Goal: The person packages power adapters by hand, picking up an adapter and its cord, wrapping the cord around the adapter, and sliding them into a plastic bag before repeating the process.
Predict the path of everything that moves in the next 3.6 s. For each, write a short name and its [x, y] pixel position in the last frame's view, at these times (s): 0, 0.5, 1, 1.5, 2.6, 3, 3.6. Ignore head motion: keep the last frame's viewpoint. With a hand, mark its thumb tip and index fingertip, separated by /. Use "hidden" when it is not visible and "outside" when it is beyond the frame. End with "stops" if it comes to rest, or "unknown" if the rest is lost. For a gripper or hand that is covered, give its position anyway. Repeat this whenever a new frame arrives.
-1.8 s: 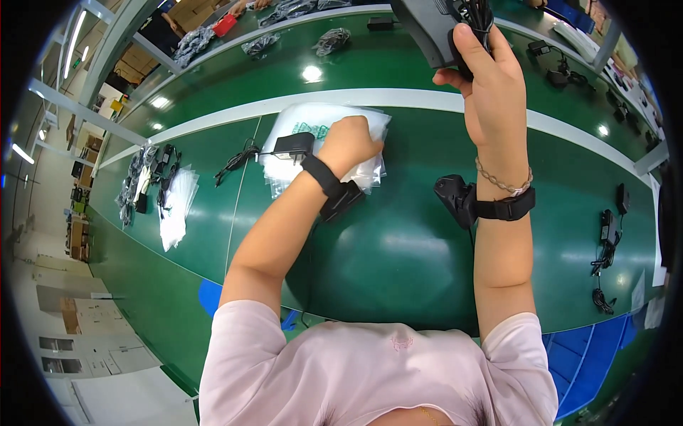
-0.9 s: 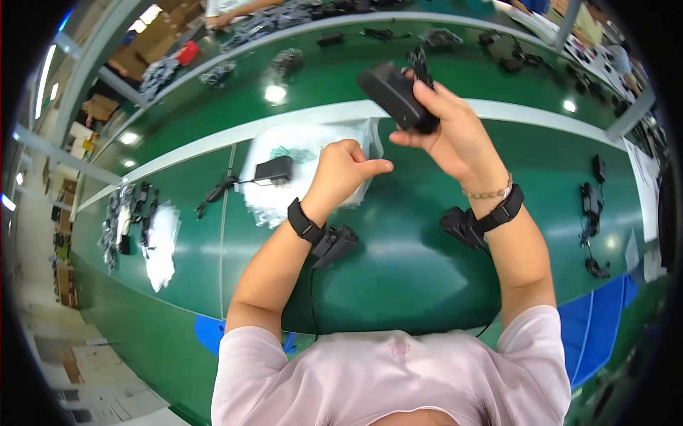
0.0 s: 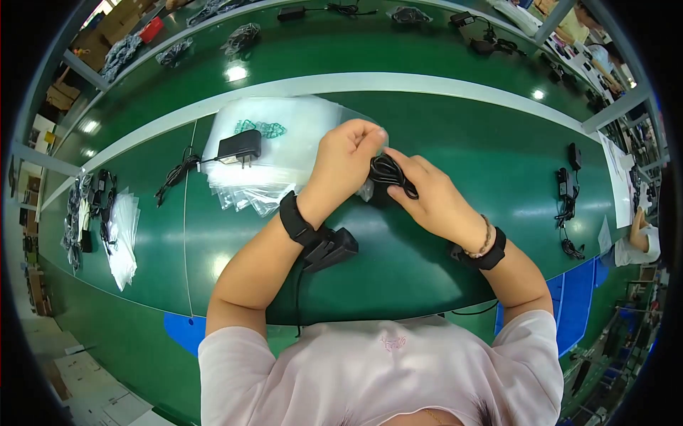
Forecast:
black power adapter with cord: [391, 173] [388, 171] [393, 147] [351, 136] [325, 127] [307, 121] [294, 114]
clear plastic bag: [368, 160] [351, 132] [345, 116] [338, 126] [303, 117] [310, 123] [310, 118]
left hand: [376, 136]/[378, 139] [374, 147]/[372, 148] [375, 147]/[375, 134] [421, 163]/[428, 152] [294, 118]/[282, 96] [320, 132]/[326, 112] [311, 131]/[309, 106]
right hand: [398, 186]/[393, 146] [389, 181]/[381, 145] [403, 131]/[390, 117] [379, 147]/[377, 109] [333, 142]/[323, 113] [316, 151]/[318, 104] [337, 144]/[325, 99]

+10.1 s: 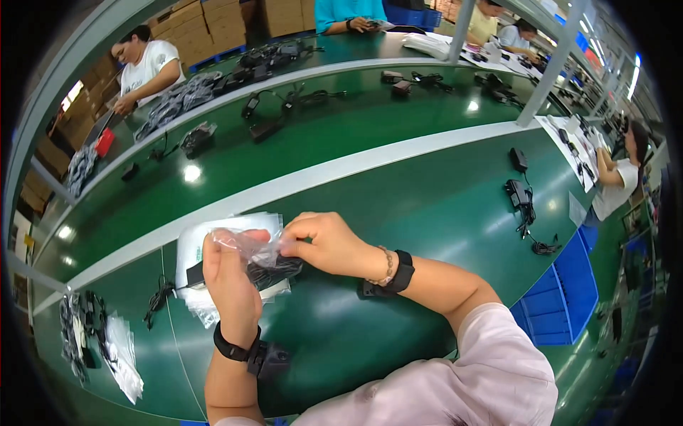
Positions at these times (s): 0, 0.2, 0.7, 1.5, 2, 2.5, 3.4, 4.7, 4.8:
black power adapter with cord: [273, 271] [284, 270] [288, 239] [286, 249] [274, 249] [316, 106] [272, 123] stops
clear plastic bag: [265, 256] [274, 252] [276, 224] [276, 235] [269, 243] [315, 105] [272, 123] stops
black power adapter with cord: [266, 128] [266, 128] [266, 128] [266, 128] [266, 128] [266, 128] [238, 99] [267, 181] [267, 180]
left hand: [227, 233]/[235, 231] [225, 233]/[234, 234] [253, 233]/[241, 219] [271, 226]/[274, 224] [267, 223]/[261, 218] [336, 249]/[328, 233] [338, 262]/[334, 249] [254, 165]/[258, 151] [253, 166]/[257, 149]
right hand: [286, 247]/[289, 244] [284, 238]/[286, 242] [297, 218]/[291, 223] [298, 215]/[285, 225] [294, 215]/[277, 206] [331, 109]/[326, 98] [231, 123]/[239, 93] [295, 171]/[290, 139] [293, 175]/[290, 140]

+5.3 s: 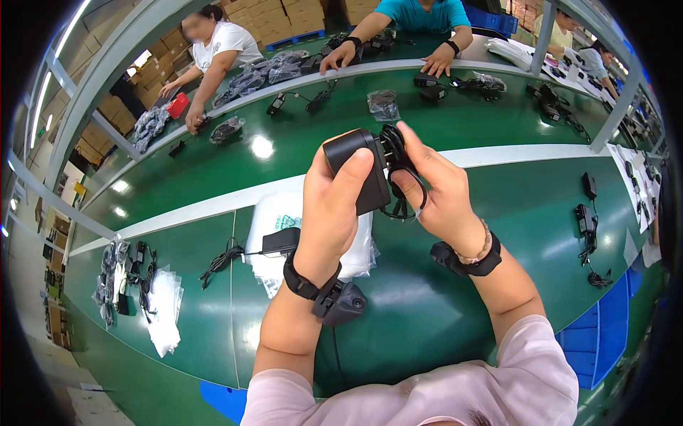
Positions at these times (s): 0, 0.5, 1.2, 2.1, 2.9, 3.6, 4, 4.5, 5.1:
black power adapter with cord: [365, 170] [362, 165] [372, 174] [371, 169] [490, 105] [504, 110] [505, 112] [431, 192] [452, 251]
clear plastic bag: hidden hidden hidden hidden [332, 221] [334, 217] [337, 235] [361, 220] [407, 220]
left hand: [363, 152]/[362, 136] [389, 166]/[368, 144] [392, 169]/[373, 141] [396, 171]/[369, 142] [349, 231]/[330, 226] [353, 221]/[333, 222] [335, 228]/[328, 240] [414, 244]/[393, 255] [430, 231]/[425, 236]
right hand: [395, 170]/[397, 122] [387, 190]/[387, 126] [416, 146]/[400, 134] [398, 191]/[396, 136] [501, 114]/[497, 85] [514, 113]/[508, 80] [516, 114]/[508, 79] [452, 181]/[434, 185] [459, 260]/[462, 225]

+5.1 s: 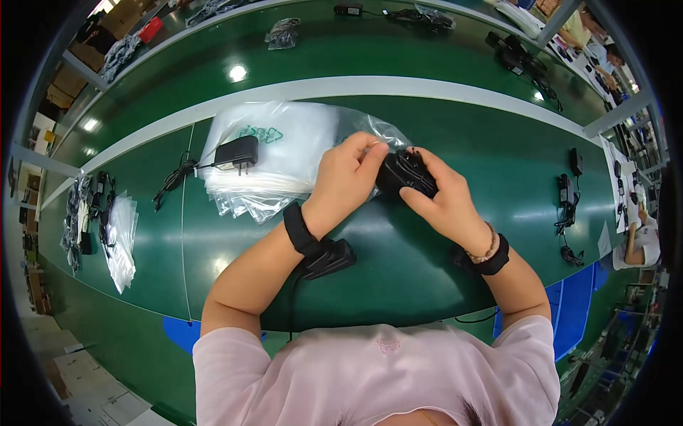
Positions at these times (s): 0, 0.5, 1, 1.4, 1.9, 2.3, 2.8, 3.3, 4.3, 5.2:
black power adapter with cord: [403, 174] [416, 149] [351, 137] [333, 133] [349, 93] [352, 109] [333, 121] [297, 115] [376, 136] [362, 135]
clear plastic bag: [357, 133] [358, 110] [351, 123] [327, 122] [366, 92] [369, 110] [369, 124] [330, 98] [379, 107] [351, 117]
left hand: [380, 148]/[375, 153] [396, 161]/[394, 150] [413, 159]/[411, 151] [403, 152]/[409, 144] [424, 175]/[436, 173] [332, 86]/[323, 79] [355, 129]/[353, 112] [303, 111]/[305, 94] [357, 125]/[361, 125] [312, 106]/[325, 119]
right hand: [410, 183]/[417, 147] [425, 134]/[407, 124] [384, 151]/[386, 106] [372, 137]/[358, 114] [366, 107]/[371, 63] [359, 125]/[357, 86] [361, 126]/[360, 91] [408, 89]/[393, 68] [388, 103]/[375, 100] [375, 97]/[353, 96]

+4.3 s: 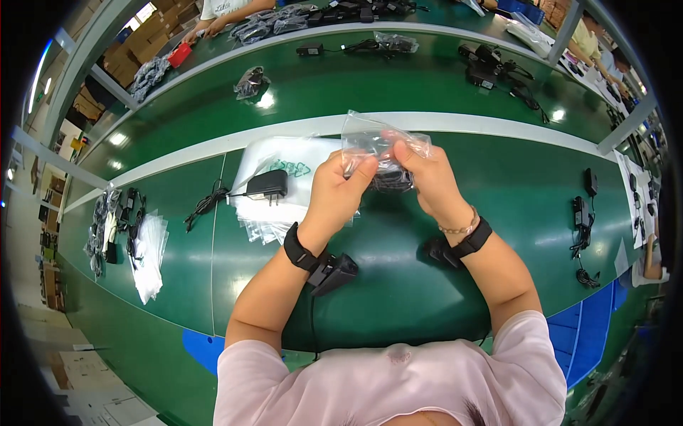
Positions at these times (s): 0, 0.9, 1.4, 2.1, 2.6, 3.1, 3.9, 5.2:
black power adapter with cord: [388, 175] [375, 174] [369, 56] stops
clear plastic bag: [384, 152] [365, 164] [357, 55] stops
black power adapter with cord: [482, 77] [482, 77] [482, 77] [440, 74] [232, 108] [331, 124] [283, 125] [404, 111]
left hand: [371, 164]/[375, 164] [332, 146]/[345, 157] [403, 214]/[399, 221] [399, 194]/[403, 181] [238, 89]/[263, 60] [350, 127]/[340, 111] [339, 129]/[308, 110] [368, 133]/[364, 117]
right hand: [397, 144]/[387, 141] [385, 139]/[367, 138] [390, 69]/[390, 54] [449, 58]/[456, 69] [394, 177]/[348, 151] [373, 123]/[370, 103] [380, 144]/[368, 137] [406, 123]/[419, 84]

